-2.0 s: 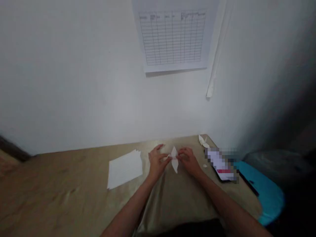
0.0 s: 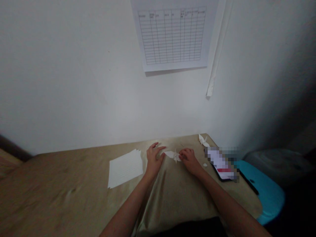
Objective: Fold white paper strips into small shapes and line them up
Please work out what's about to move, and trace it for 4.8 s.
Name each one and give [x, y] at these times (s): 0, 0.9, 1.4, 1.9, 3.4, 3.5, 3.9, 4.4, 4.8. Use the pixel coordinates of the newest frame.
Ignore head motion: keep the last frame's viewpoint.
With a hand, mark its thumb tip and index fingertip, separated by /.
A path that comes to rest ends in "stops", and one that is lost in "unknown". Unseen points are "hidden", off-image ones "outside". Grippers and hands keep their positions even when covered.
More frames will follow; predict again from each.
white origami paper crane: [175, 157] [173, 161] [173, 163] [173, 163] [173, 159] [173, 159] [173, 160] [172, 156] [175, 151]
left hand: [163, 154]/[165, 148] [170, 160]/[170, 159] [170, 161]/[170, 162] [169, 162]/[170, 163] [169, 158]/[169, 158] unknown
right hand: [179, 156]/[178, 157] [175, 161]/[174, 162] [175, 162]/[175, 163] [176, 163]/[177, 164] [177, 159]/[177, 160] [178, 159]/[177, 160] [177, 159]/[177, 161] [181, 155]/[180, 157] [186, 151]/[186, 153]

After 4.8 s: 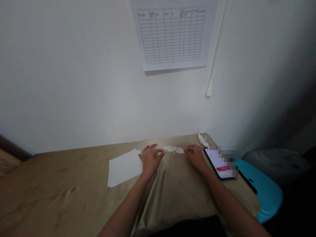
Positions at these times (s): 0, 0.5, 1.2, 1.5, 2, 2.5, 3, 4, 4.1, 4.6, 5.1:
white origami paper crane: [174, 150] [186, 144] [196, 142] stops
white paper sheet: [125, 167] [125, 167] [125, 167] [125, 167] [125, 167] [125, 167] [125, 167] [127, 166] [127, 166] [126, 165] [136, 154]
left hand: [162, 154]/[162, 152] [162, 156]/[163, 154] [162, 156]/[163, 154] [163, 157]/[163, 156] [163, 159]/[161, 151] [158, 157]/[158, 153] [139, 154]/[133, 153] [140, 152]/[136, 146] [139, 153]/[137, 146] [140, 155]/[142, 152] [147, 151]/[149, 151]
right hand: [185, 150]/[185, 152] [196, 146]/[196, 147] [198, 147]/[198, 148] [200, 147]/[199, 148] [185, 153]/[183, 147] [179, 159]/[177, 151] stops

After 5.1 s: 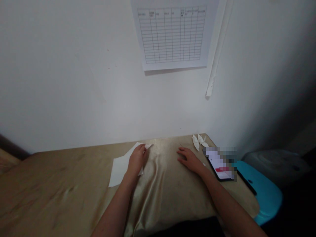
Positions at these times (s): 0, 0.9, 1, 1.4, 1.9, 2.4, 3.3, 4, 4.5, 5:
white paper sheet: [135, 154] [166, 158] [167, 158] [170, 159] [170, 159] [170, 159] [170, 160] [169, 161] [169, 159] [171, 157]
left hand: [146, 151]/[148, 151] [169, 166]/[169, 156] [170, 166]/[168, 154] [172, 167]/[171, 154] [173, 168]/[165, 152] [172, 168]/[164, 152] unknown
right hand: [179, 158]/[177, 152] [178, 161]/[174, 155] [178, 161]/[174, 155] [173, 161]/[170, 153] [174, 161]/[177, 149] [175, 159]/[178, 149] [174, 163]/[177, 149] [177, 175]/[172, 162] [176, 173]/[172, 163] [180, 156]/[181, 157]

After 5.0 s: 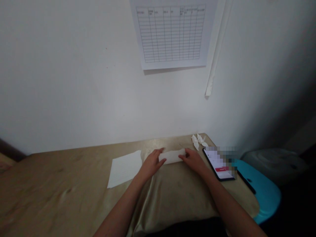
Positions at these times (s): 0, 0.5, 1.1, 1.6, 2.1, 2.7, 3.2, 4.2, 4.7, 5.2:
left hand: [165, 160]/[165, 149] [165, 163]/[167, 159] [163, 163]/[165, 159] [163, 163]/[165, 158] [163, 163]/[164, 158] [163, 163]/[164, 158] [162, 163]/[164, 158] [166, 163]/[163, 158] [168, 163]/[163, 157] [162, 166]/[162, 156]
right hand: [180, 156]/[181, 156] [181, 156]/[183, 157] [180, 155]/[181, 155] [178, 154]/[180, 146] [174, 161]/[171, 157] [173, 161]/[171, 157] [173, 160]/[171, 157] [172, 161]/[172, 157] [172, 162]/[173, 156] [179, 161]/[175, 153]

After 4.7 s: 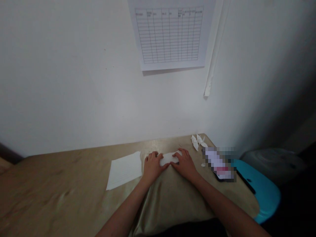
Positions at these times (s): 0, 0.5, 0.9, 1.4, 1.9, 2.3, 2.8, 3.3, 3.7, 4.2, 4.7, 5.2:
left hand: [168, 164]/[163, 158] [162, 166]/[161, 157] [160, 167]/[161, 157] [160, 168]/[162, 157] [171, 165]/[162, 157] [167, 166]/[161, 154] [160, 168]/[161, 155] [159, 169]/[161, 158] [167, 165]/[163, 157] [171, 164]/[163, 157] [168, 165]/[163, 157] [162, 165]/[163, 157]
right hand: [172, 163]/[173, 156] [179, 162]/[175, 154] [188, 160]/[181, 150] [186, 160]/[180, 154] [172, 164]/[179, 151] [178, 163]/[179, 149] [185, 162]/[180, 151] [188, 161]/[180, 155] [180, 162]/[179, 155] [173, 163]/[178, 154] [177, 163]/[178, 154] [181, 163]/[179, 154]

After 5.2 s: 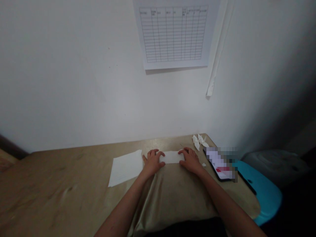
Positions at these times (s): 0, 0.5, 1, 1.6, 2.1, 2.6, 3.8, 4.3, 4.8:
right hand: [182, 162]/[179, 153] [187, 162]/[180, 154] [181, 163]/[179, 154] [181, 159]/[179, 151] [181, 159]/[173, 149] [178, 157]/[175, 156] [181, 160]/[177, 155] [179, 165]/[173, 159] [178, 166]/[176, 163]

